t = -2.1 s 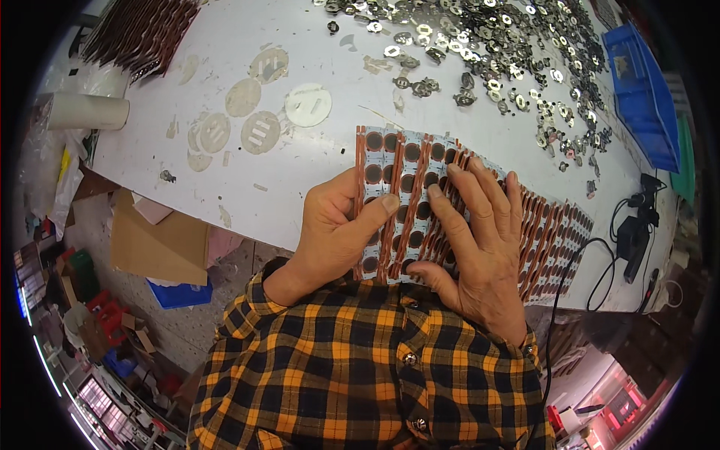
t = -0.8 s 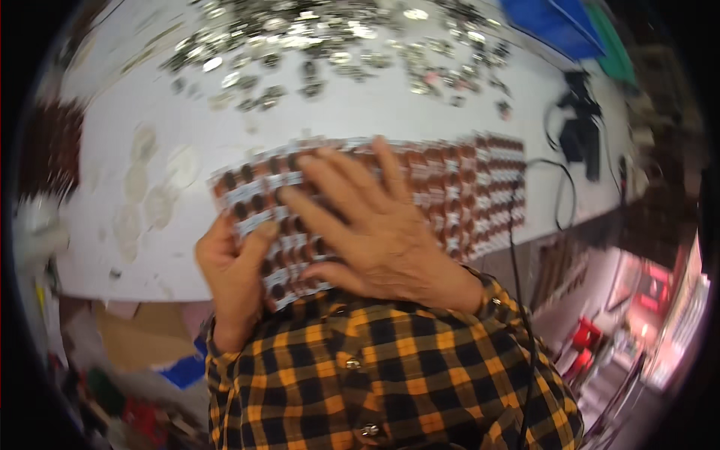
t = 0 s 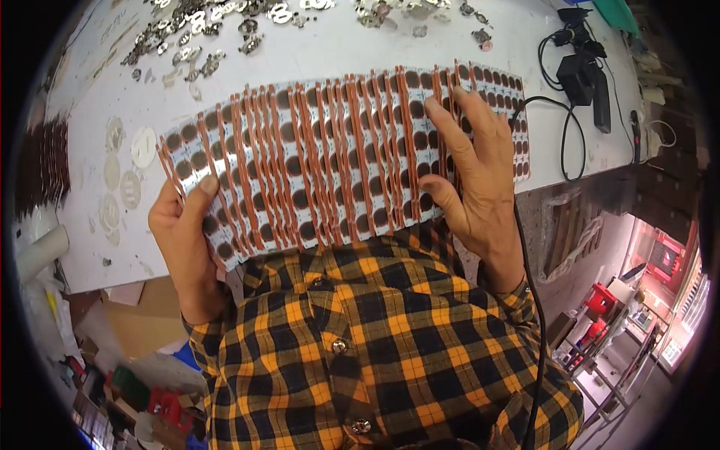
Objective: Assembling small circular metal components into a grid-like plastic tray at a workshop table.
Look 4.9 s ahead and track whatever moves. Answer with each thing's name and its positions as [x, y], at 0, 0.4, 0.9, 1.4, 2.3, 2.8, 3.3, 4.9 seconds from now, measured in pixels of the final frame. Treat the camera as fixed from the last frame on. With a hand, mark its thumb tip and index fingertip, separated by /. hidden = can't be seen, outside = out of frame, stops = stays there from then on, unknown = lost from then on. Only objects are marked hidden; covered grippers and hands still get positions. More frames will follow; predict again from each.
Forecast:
stack of circuit board panels: [343, 157] [345, 156] [359, 146] [377, 144] [341, 158] [331, 164] [305, 175] [317, 96]
circuit board panel with round pads: [501, 112] [500, 128] [498, 134] [503, 126] [436, 131] [408, 136] [333, 161] hidden
left hand: [206, 179]/[206, 159] [215, 170]/[203, 143] [210, 157]/[199, 139] [199, 173]/[169, 164] [253, 199]/[197, 167] [263, 186]/[216, 163] [262, 177]/[237, 120] [329, 196]/[213, 97]
right hand: [413, 182]/[434, 106] [404, 177]/[437, 98] [508, 137]/[529, 100] [528, 135]/[537, 124] [441, 163]/[481, 103] [425, 167]/[460, 109] [356, 199]/[389, 100] [359, 193]/[390, 56]

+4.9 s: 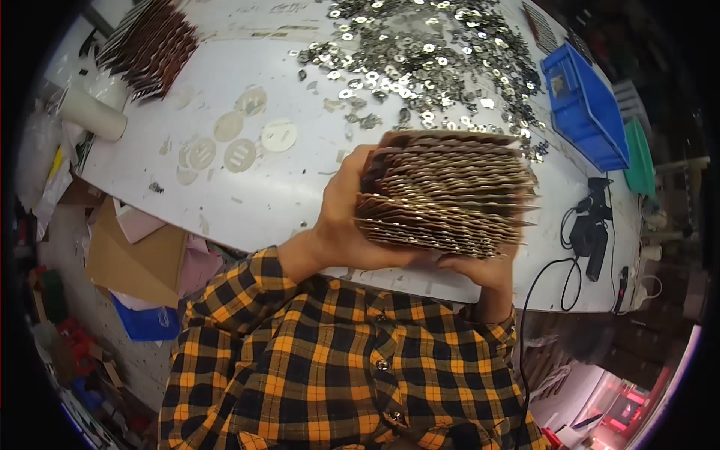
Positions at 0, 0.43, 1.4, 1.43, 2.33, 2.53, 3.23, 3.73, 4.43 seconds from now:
stack of circuit board panels: [444, 193] [420, 241] [410, 195] [426, 197] [531, 244] [540, 234] [547, 227] [566, 206] [566, 206]
circuit board panel with round pads: hidden hidden hidden hidden [538, 243] [546, 233] [557, 227] [473, 219] [441, 198]
pile of metal clips: [428, 62] [428, 62] [428, 62] [428, 62] [446, 49] [437, 46] [423, 60] stops
left hand: [426, 257]/[401, 154] [415, 252]/[370, 163] [382, 260]/[386, 212] [403, 262]/[405, 211] [489, 148]/[505, 113] [481, 130]/[492, 96] [520, 209]/[532, 175] [436, 184]/[459, 146] [404, 247]/[432, 208]
right hand: [431, 266]/[486, 189] [452, 321]/[461, 172] [415, 263]/[467, 172] [429, 263]/[475, 176] [555, 241]/[542, 231] [563, 230]/[550, 218] [557, 233]/[577, 226] [497, 234]/[500, 217] [517, 263]/[550, 251]

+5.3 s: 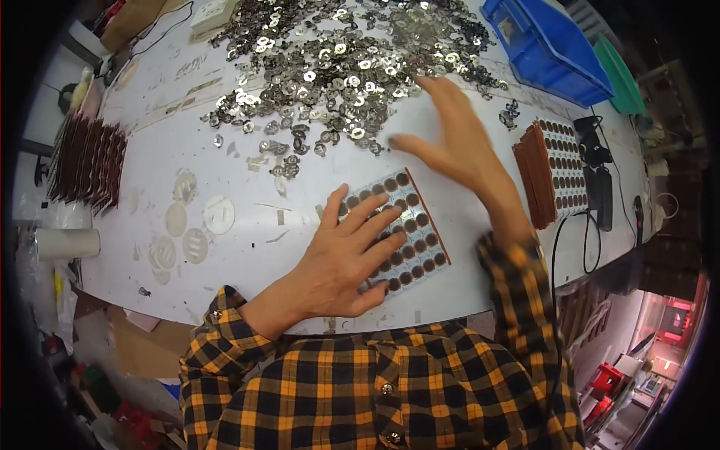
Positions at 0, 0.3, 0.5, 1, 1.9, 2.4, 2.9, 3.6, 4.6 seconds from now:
circuit board panel with round pads: [394, 234] [386, 238] [386, 238] [386, 238] [383, 239] [389, 246] [418, 264] stops
round metal clip: hidden hidden [445, 88] [445, 192] [410, 271] [378, 291] [413, 240] [381, 237] [379, 232]
left hand: [377, 284]/[400, 239] [385, 288]/[404, 241] [383, 294]/[402, 247] [382, 303]/[392, 250] [392, 303]/[383, 255] [374, 295]/[371, 280] [402, 332]/[406, 286] [402, 321]/[408, 288] [405, 329]/[406, 291]
right hand: [399, 142]/[423, 79] [401, 95]/[405, 75] [448, 96]/[448, 86] [451, 194]/[448, 183] [428, 268]/[418, 255] [393, 280]/[390, 271] [425, 240]/[425, 230] [395, 238]/[394, 230] [478, 202]/[468, 192]

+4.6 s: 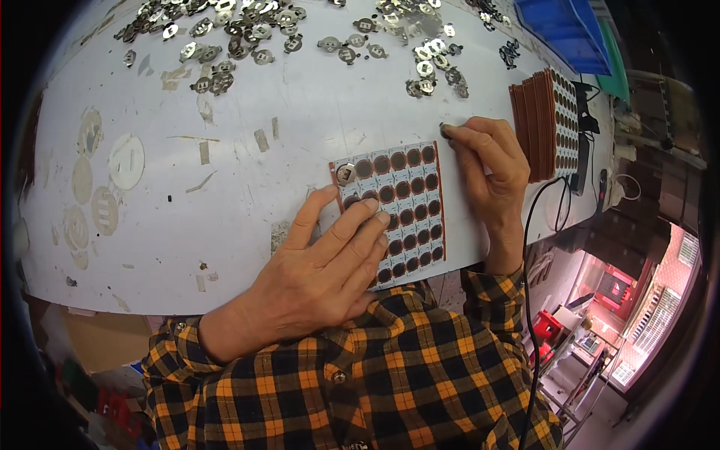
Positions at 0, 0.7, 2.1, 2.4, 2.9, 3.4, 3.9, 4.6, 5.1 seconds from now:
round metal clip: [446, 130] [451, 127] [363, 166] stops
round metal clip: hidden hidden hidden [465, 105] [460, 140] [452, 142] [425, 150] [401, 159] [383, 166]
right hand: [465, 140]/[457, 127] [451, 127]/[458, 132] [427, 103]/[422, 79] [474, 115]/[470, 104] [489, 131]/[488, 123] [457, 147]/[449, 137] [430, 158]/[428, 139] unknown

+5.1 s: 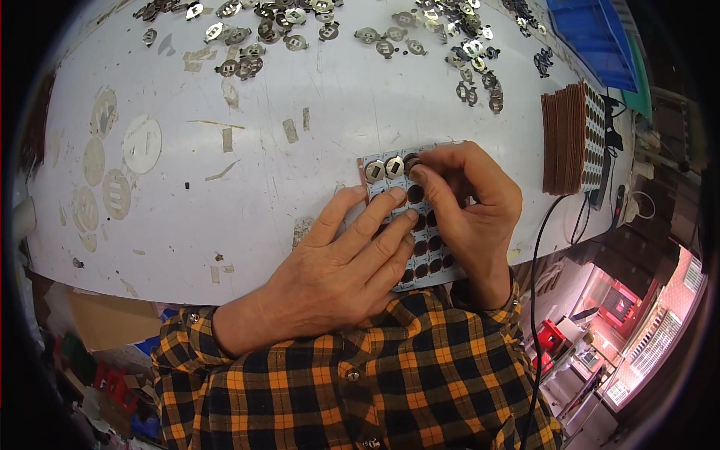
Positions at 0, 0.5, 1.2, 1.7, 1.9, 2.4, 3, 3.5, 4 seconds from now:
round metal clip: [462, 92] [462, 92] [464, 89] [462, 147] [431, 159] [428, 159] stops
round metal clip: hidden hidden hidden [479, 98] [479, 98] [479, 98] [479, 98] [479, 98] [459, 138]
right hand: [420, 169]/[423, 160] [416, 173]/[417, 167] [475, 102]/[473, 87] [483, 137]/[469, 142] [450, 161]/[444, 161] [446, 159]/[447, 154] [436, 167]/[438, 157] [443, 161]/[442, 141] [467, 145]/[460, 132]

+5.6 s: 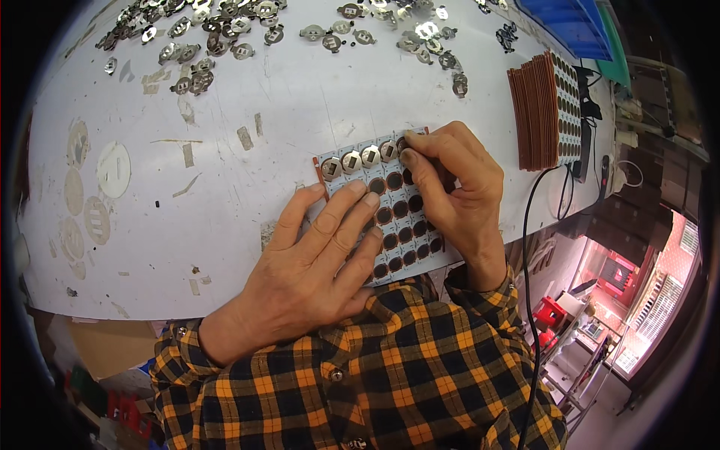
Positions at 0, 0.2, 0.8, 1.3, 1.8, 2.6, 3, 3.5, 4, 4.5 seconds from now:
round metal clip: [404, 144] [405, 143] [405, 143] [405, 143] [407, 144] [404, 151] [413, 159] [424, 160] [406, 151] [413, 147]
right hand: [417, 152]/[414, 141] [457, 114]/[457, 96] [440, 154]/[431, 130] [434, 144]/[418, 111] [430, 142]/[418, 125] [412, 160]/[416, 146] [420, 162]/[426, 152] [425, 167]/[426, 163] [425, 150]/[419, 142] [425, 148]/[415, 129]

